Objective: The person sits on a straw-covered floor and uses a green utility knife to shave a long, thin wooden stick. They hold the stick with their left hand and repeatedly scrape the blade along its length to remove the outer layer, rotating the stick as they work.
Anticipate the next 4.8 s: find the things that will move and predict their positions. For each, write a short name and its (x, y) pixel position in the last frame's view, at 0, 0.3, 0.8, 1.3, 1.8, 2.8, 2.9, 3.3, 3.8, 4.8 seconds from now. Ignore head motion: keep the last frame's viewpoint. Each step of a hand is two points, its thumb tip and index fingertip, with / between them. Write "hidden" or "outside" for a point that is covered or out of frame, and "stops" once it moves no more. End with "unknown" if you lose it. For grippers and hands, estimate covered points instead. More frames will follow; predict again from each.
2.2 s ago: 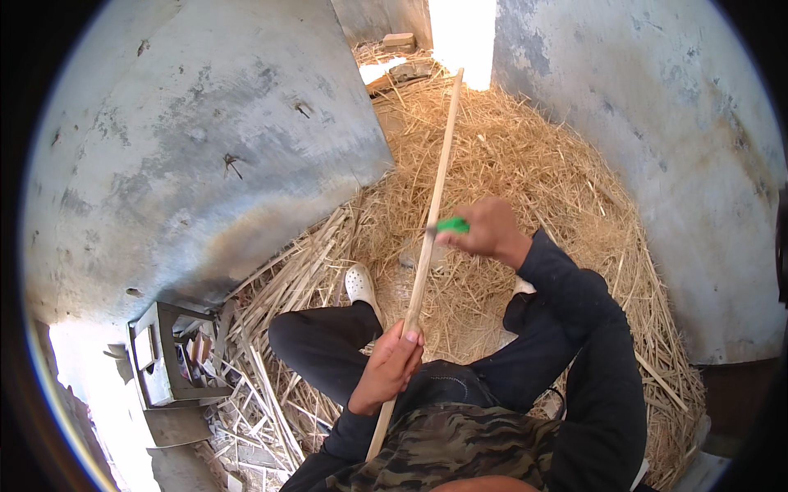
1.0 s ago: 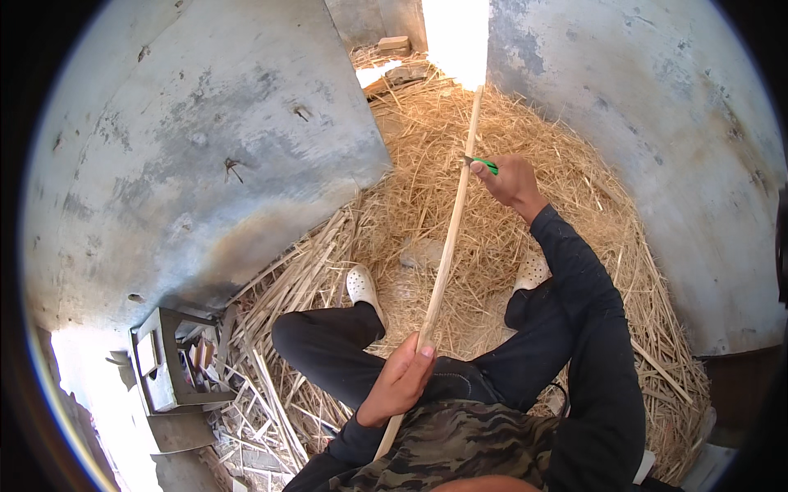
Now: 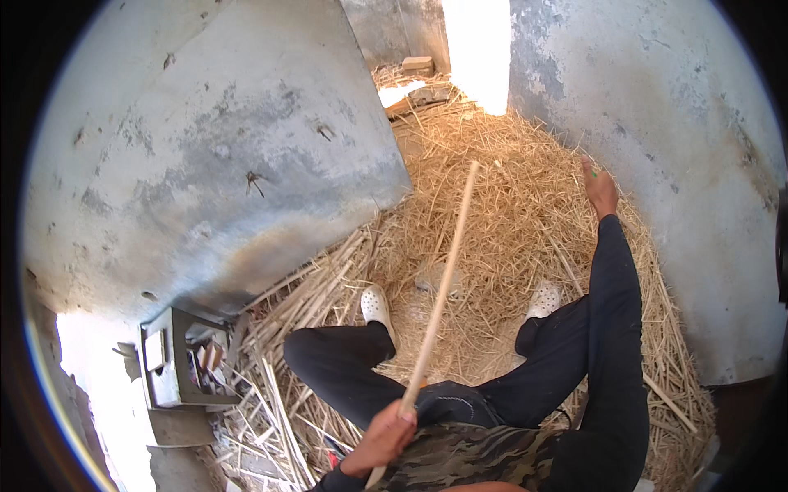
long thin wooden stick: (435, 321) (447, 280) (438, 285) (437, 281) (447, 294) (449, 279) (444, 270) (442, 274) (440, 280) (470, 319)
green utility knife: (593, 175) (494, 237) (465, 269) (475, 238) (489, 219) (532, 198) (487, 245) (467, 257) (477, 227) (544, 172)
left hand: (417, 414)/(422, 424) (431, 352)/(438, 366) (426, 356)/(428, 372) (426, 355)/(426, 370) (430, 372)/(429, 381) (435, 351)/(444, 355) (434, 338)/(443, 340) (433, 343)/(442, 344) (434, 350)/(439, 352) (433, 405)/(440, 410)
right hand: (579, 160)/(587, 189) (480, 244)/(511, 240) (448, 286)/(483, 266) (458, 248)/(491, 236) (470, 230)/(496, 233) (512, 200)/(529, 213) (475, 251)/(498, 248) (455, 259)/(491, 249) (462, 236)/(499, 229) (526, 171)/(553, 184)

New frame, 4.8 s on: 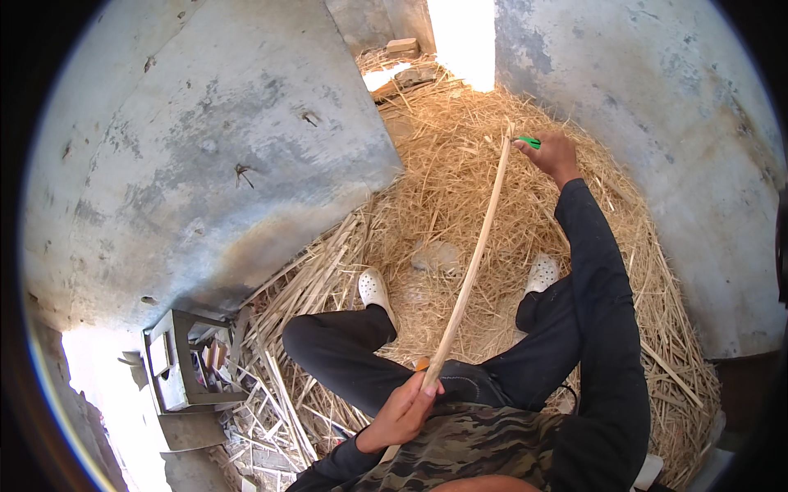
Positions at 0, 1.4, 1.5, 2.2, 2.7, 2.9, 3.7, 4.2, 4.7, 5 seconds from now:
long thin wooden stick: (464, 295) (419, 290) (418, 285) (423, 270) (443, 273) (427, 269) (430, 280) (491, 295) (421, 261) (418, 265)
green utility knife: (531, 143) (539, 145) (539, 145) (447, 247) (481, 177) (455, 224) (461, 215) (453, 229) (445, 243) (443, 238)
left hand: (434, 386)/(442, 392) (402, 388)/(415, 393) (404, 382)/(418, 385) (419, 330)/(428, 316) (430, 353)/(443, 338) (419, 346)/(426, 330) (422, 359)/(422, 344) (436, 404)/(441, 391) (409, 319)/(420, 301) (411, 320)/(422, 302)
right hand: (512, 142)/(540, 154) (535, 134)/(550, 162) (522, 137)/(539, 163) (432, 266)/(467, 246) (461, 186)/(492, 194) (439, 238)/(466, 228) (446, 229)/(476, 224) (547, 122)/(556, 144) (433, 261)/(462, 241) (430, 249)/(465, 234)

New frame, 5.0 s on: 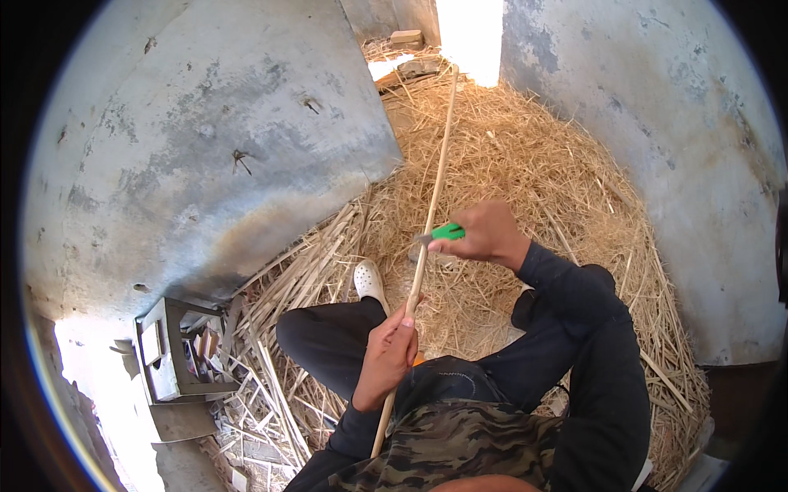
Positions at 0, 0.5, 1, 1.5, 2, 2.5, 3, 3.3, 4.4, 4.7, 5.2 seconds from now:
long thin wooden stick: (421, 260) (420, 262) (421, 259) (420, 262) (419, 268) (429, 262) (443, 273) (460, 276) (424, 259) (426, 265) (441, 273)
green utility knife: (447, 232) (449, 228) (457, 207) (443, 240) (448, 225) (464, 193) (482, 175) (511, 139) (448, 242) (464, 200) (494, 157)
left hand: (413, 316)/(423, 297) (414, 326)/(414, 302) (416, 322)/(420, 299) (412, 326)/(413, 302) (411, 333)/(407, 307) (420, 336)/(424, 310) (427, 357)/(435, 333) (433, 374)/(442, 352) (420, 321)/(410, 288) (416, 330)/(407, 296) (421, 352)/(414, 318)
right hand: (433, 243)/(469, 229) (432, 256)/(464, 236) (438, 227)/(476, 209) (428, 253)/(459, 238) (433, 238)/(463, 233) (447, 207)/(484, 199) (464, 181)/(496, 191) (493, 139)/(518, 152) (437, 252)/(471, 237) (446, 213)/(475, 214) (476, 170)/(503, 180)

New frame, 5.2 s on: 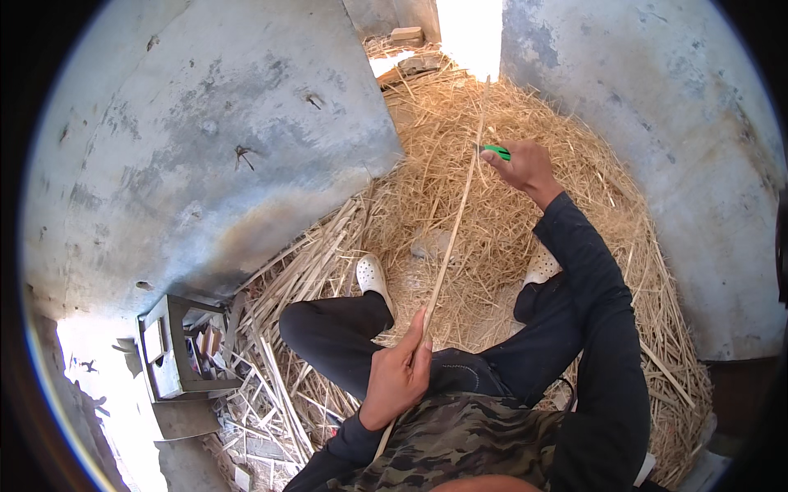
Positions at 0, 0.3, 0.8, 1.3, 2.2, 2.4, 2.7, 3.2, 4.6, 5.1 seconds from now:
long thin wooden stick: (445, 264) (447, 279) (490, 295) (440, 245) (430, 254) (435, 248) (439, 250) (473, 266) (459, 288) (414, 273)
green utility knife: (496, 151) (504, 149) (525, 163) (544, 177) (455, 226) (465, 196) (472, 183) (521, 132) (524, 141) (537, 144)
left hand: (425, 344)/(418, 310) (425, 366)/(418, 331) (428, 395)/(427, 365) (423, 316)/(427, 294) (422, 322)/(418, 297) (427, 320)/(422, 293) (428, 332)/(423, 307) (443, 365)/(442, 338) (422, 391)/(419, 365) (396, 364)/(405, 348)
right hand: (479, 164)/(505, 175) (486, 162)/(512, 168) (550, 114)/(565, 141) (527, 178)/(549, 192) (443, 233)/(474, 223) (450, 208)/(482, 201) (458, 192)/(488, 199) (509, 129)/(521, 132) (512, 142)/(534, 149) (519, 133)/(540, 161)

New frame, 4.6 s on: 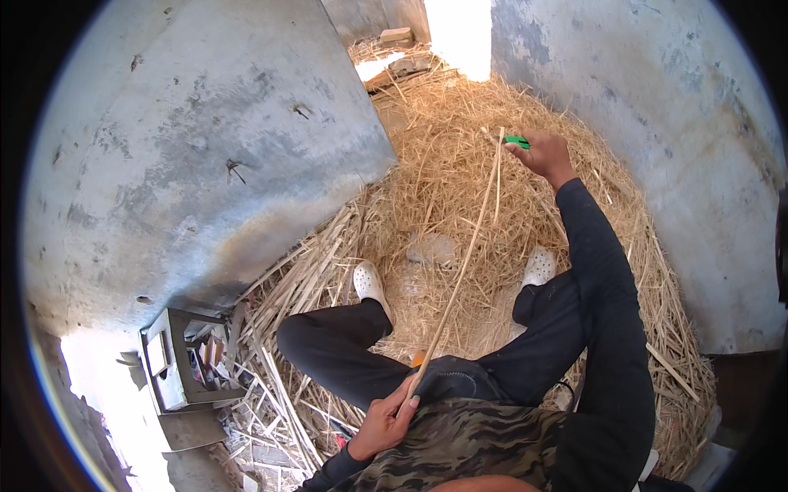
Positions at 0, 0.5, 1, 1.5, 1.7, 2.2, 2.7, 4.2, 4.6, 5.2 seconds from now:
long thin wooden stick: (453, 295) (407, 281) (425, 258) (418, 263) (433, 262) (423, 274) (457, 281) (425, 261) (425, 268) (476, 281)
green utility knife: (517, 141) (531, 143) (456, 213) (441, 235) (470, 176) (451, 228) (506, 140) (457, 202) (456, 200) (538, 131)
left hand: (418, 399)/(414, 373) (391, 373)/(400, 356) (417, 323)/(418, 302) (416, 331)/(412, 308) (422, 337)/(418, 311) (420, 340)/(412, 314) (431, 378)/(429, 351) (422, 333)/(420, 307) (421, 348)/(425, 323) (440, 380)/(449, 359)
right hand: (504, 143)/(527, 150) (511, 133)/(534, 161) (440, 229)/(475, 221) (427, 247)/(453, 238) (450, 190)/(477, 198) (439, 240)/(465, 234) (493, 144)/(509, 140) (438, 226)/(467, 215) (440, 210)/(470, 213) (521, 128)/(547, 142)

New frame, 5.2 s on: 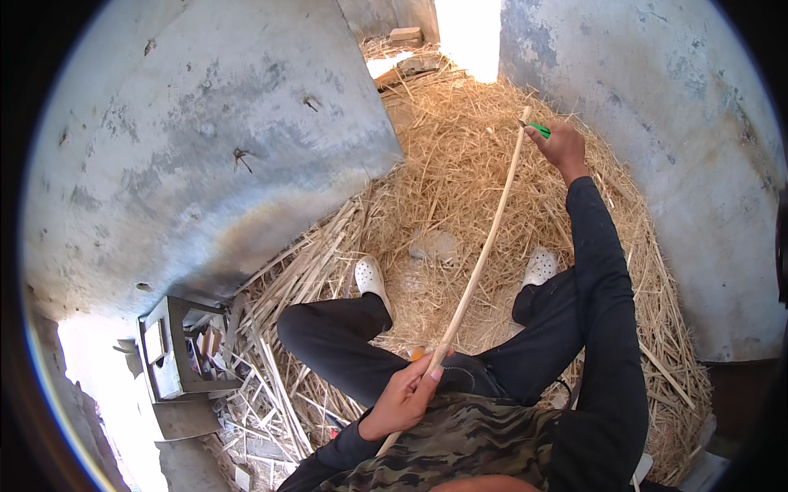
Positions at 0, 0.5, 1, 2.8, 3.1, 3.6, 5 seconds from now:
long thin wooden stick: (478, 273) (433, 259) (422, 249) (439, 265) (463, 285) (450, 278) (445, 245)
green utility knife: (540, 130) (542, 137) (451, 203) (502, 152) (517, 139) hidden (475, 214)
left hand: (441, 371)/(450, 351) (418, 340)/(426, 323) (415, 328)/(418, 306) (411, 373)/(420, 359) (420, 399)/(425, 382) (407, 418)/(417, 404) (440, 296)/(446, 299)
right hand: (525, 127)/(549, 142) (525, 129)/(545, 154) (436, 214)/(467, 207) (492, 151)/(515, 165) (502, 141)/(522, 154) (602, 142)/(607, 166) (462, 237)/(492, 224)

